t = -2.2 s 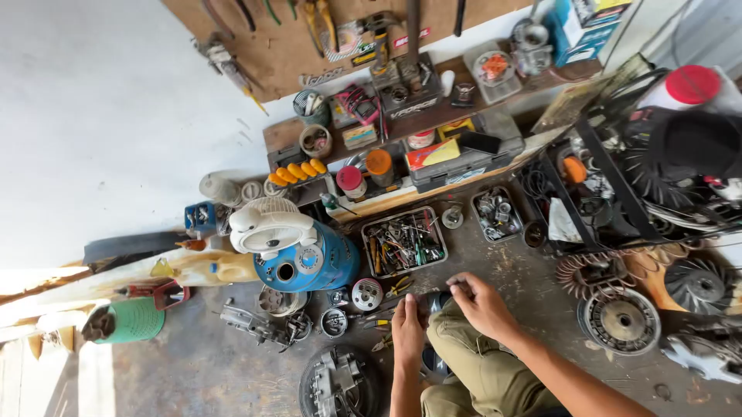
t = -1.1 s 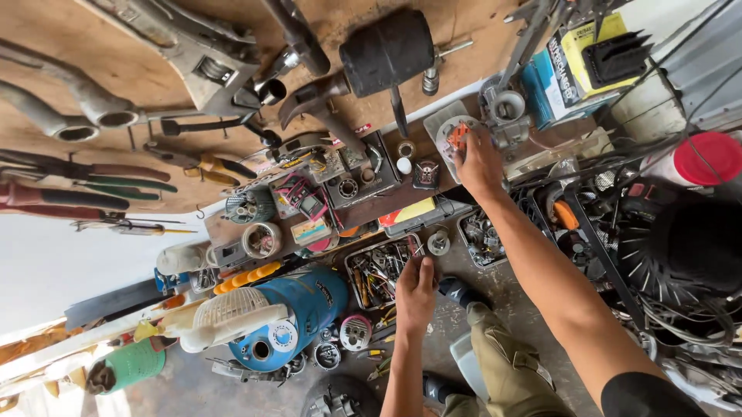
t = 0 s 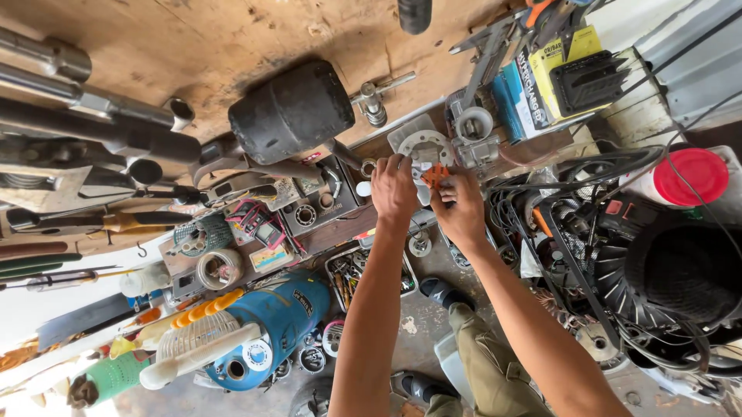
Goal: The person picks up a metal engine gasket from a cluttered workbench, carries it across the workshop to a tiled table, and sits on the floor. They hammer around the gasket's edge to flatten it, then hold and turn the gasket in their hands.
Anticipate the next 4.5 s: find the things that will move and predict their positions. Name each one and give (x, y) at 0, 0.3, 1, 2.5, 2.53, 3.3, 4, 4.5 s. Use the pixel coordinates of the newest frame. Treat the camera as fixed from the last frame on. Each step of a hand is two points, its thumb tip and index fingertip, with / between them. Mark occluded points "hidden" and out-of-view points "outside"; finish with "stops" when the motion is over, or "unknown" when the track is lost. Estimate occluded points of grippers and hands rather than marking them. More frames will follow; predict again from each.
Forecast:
small orange box: (436, 176) (426, 166) (424, 170) (424, 170) (424, 170) (412, 182) (330, 241) (331, 235)
small shiny metal part: (389, 179) (389, 170) (419, 265) (401, 256) (400, 253) (371, 261) (325, 293) (330, 283)
left hand: (406, 167)/(410, 163) (391, 172)/(385, 169) (416, 269)/(418, 263) (404, 258)/(408, 259) (402, 256)/(406, 258) (375, 258)/(382, 258) (328, 289)/(337, 295) (335, 278)/(343, 286)
right hand: (431, 191)/(443, 184) (423, 179)/(432, 176) (429, 267)/(432, 276) (420, 244)/(426, 232) (417, 234)/(424, 218) (409, 191)/(418, 181) (334, 249)/(327, 244) (337, 250)/(335, 242)

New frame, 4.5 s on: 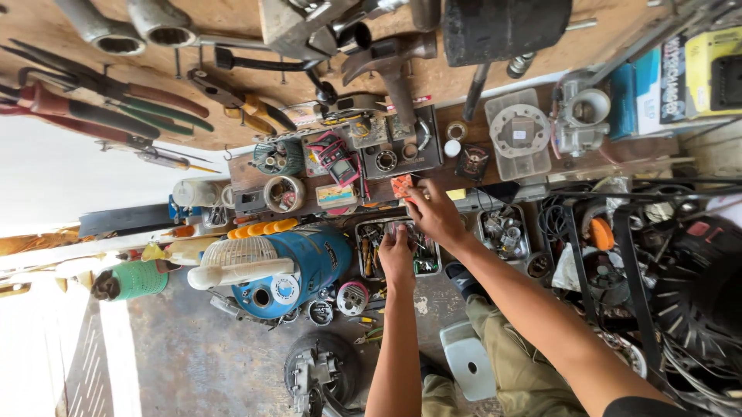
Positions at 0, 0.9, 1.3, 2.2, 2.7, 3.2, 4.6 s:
metal engine gasket: (519, 130) (518, 128) (517, 126) (512, 170) (474, 201) (525, 190) (478, 179)
small shiny metal part: (394, 229) (441, 208) (450, 204) (475, 198) (459, 213) (418, 191) (395, 150)
left hand: (401, 226)/(406, 236) (448, 206)/(453, 213) (456, 201)/(462, 207) (486, 201)/(488, 200) (467, 215)/(463, 215) (415, 191)/(418, 197) (400, 155)/(379, 154)
right hand: (408, 200)/(409, 191) (490, 146)/(518, 130) (491, 143)/(501, 144) (546, 171)/(541, 175) (498, 204)/(501, 203) (553, 194)/(553, 195) (515, 179)/(511, 179)

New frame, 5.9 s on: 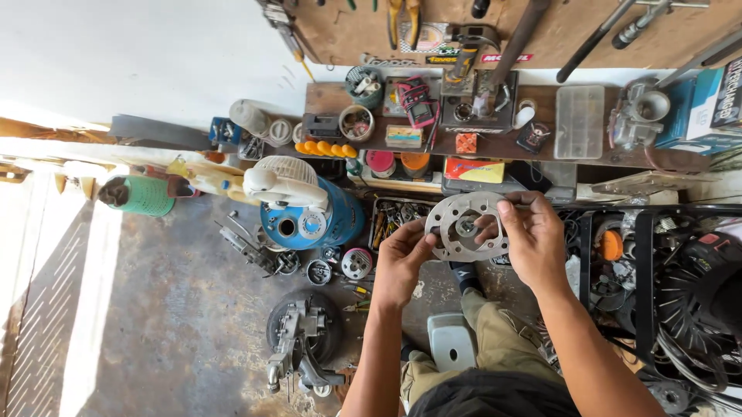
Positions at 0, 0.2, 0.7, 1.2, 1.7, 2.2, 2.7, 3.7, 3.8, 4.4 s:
metal engine gasket: (473, 225) (450, 248) (411, 300) (391, 320) (402, 310) (415, 301) (426, 298) (444, 281) (435, 291) (416, 328)
metal engine gasket: (463, 227) (437, 250) (368, 294) (382, 347) (382, 336) (392, 322) (397, 319) (403, 325) (403, 325) (404, 334)
left hand: (434, 236)/(434, 221) (411, 245)/(414, 243) (332, 293)/(341, 282) (358, 324)/(365, 319) (348, 326)/(347, 297) (352, 317)/(363, 293) (359, 319)/(365, 288) (363, 322)/(371, 292) (364, 322)/(372, 292) (377, 320)/(377, 297)
right hand: (504, 203)/(502, 200) (478, 227)/(479, 223) (436, 265)/(435, 281) (413, 286)/(408, 307) (433, 288)/(423, 294) (444, 286)/(438, 284) (455, 286)/(454, 280) (483, 276)/(468, 275) (468, 285)/(449, 291) (445, 320)/(441, 333)

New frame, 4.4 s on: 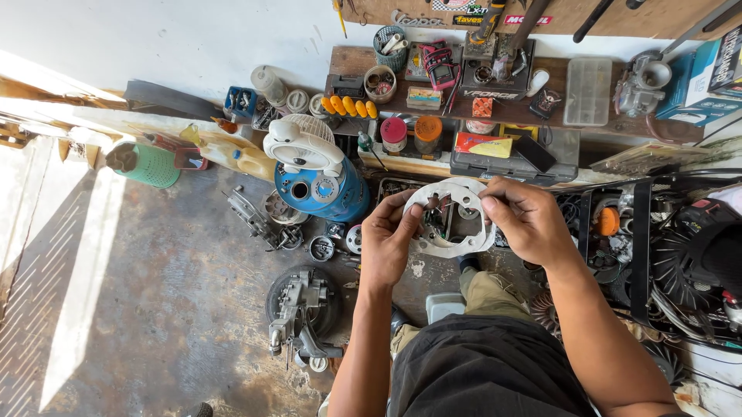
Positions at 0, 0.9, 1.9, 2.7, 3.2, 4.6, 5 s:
metal engine gasket: (456, 214) (461, 229) (468, 209) (472, 209) (471, 209) (476, 228) (472, 233)
metal engine gasket: (444, 220) (435, 211) (427, 222) (434, 229) (440, 233) (463, 238) (461, 243)
left hand: (420, 207)/(419, 192) (410, 204)/(409, 189) (456, 221)/(446, 199) (455, 228)/(451, 221) (438, 232)/(439, 233) (452, 254)/(456, 252) (453, 260)/(455, 256)
right hand: (485, 200)/(479, 218) (477, 217)/(475, 226) (469, 216)/(473, 217) (472, 222)/(468, 225) (473, 229)/(477, 228) (501, 244)/(488, 240) (493, 248)/(482, 247)

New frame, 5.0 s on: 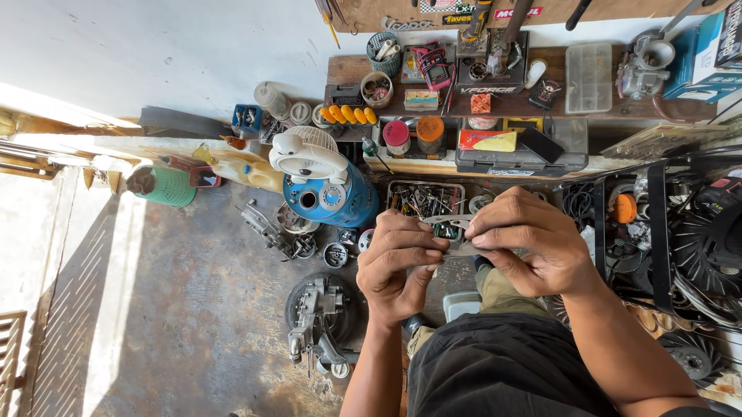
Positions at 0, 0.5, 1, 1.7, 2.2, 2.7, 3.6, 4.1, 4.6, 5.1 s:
metal engine gasket: (459, 232) (456, 231) (453, 229) (456, 214) (455, 217) (460, 217) (457, 218) (457, 219) (455, 217) (449, 212)
metal engine gasket: (450, 242) (448, 243) (445, 241) (444, 216) hidden hidden hidden hidden hidden hidden
left hand: (440, 260)/(443, 256) (439, 264)/(436, 256) (433, 259)/(430, 255) (428, 221)/(431, 232) (432, 221)/(437, 204) (424, 216)/(437, 202) (435, 208)/(439, 212) (436, 206)/(440, 208) (440, 208)/(439, 208) (427, 197)/(437, 200)
right hand: (482, 246)/(472, 245) (486, 243)/(477, 241) (481, 240)/(475, 240) (483, 199)/(472, 197) (488, 194)/(473, 186) (485, 190)/(473, 187) (476, 197)/(466, 191) (471, 193)/(466, 194) (470, 188)/(467, 192) (470, 181)/(468, 198)

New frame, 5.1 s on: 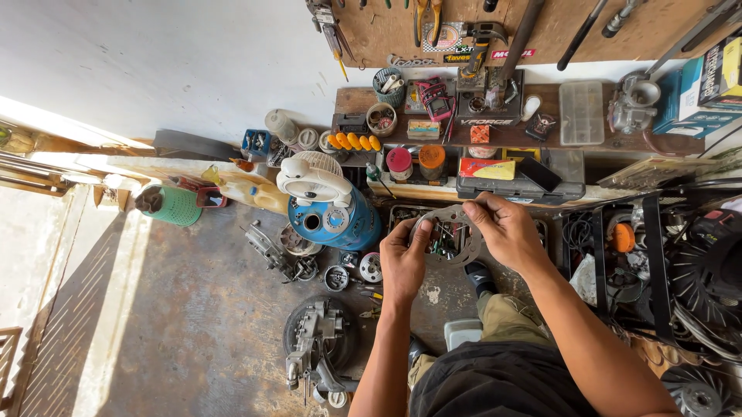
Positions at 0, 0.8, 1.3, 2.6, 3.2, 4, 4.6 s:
metal engine gasket: (448, 235) (465, 129) (466, 130) (368, 326) outside outside outside
claw hammer with yellow and black handle: (478, 52) (483, 45) (485, 43) (339, 273) outside outside outside
left hand: (427, 221)/(436, 224) (435, 125)/(443, 125) (439, 123)/(447, 127) (354, 348)/(354, 338) outside outside outside
right hand: (468, 207)/(466, 223) (466, 64)/(483, 65) (465, 61)/(481, 60) (359, 269)/(360, 259) outside outside outside

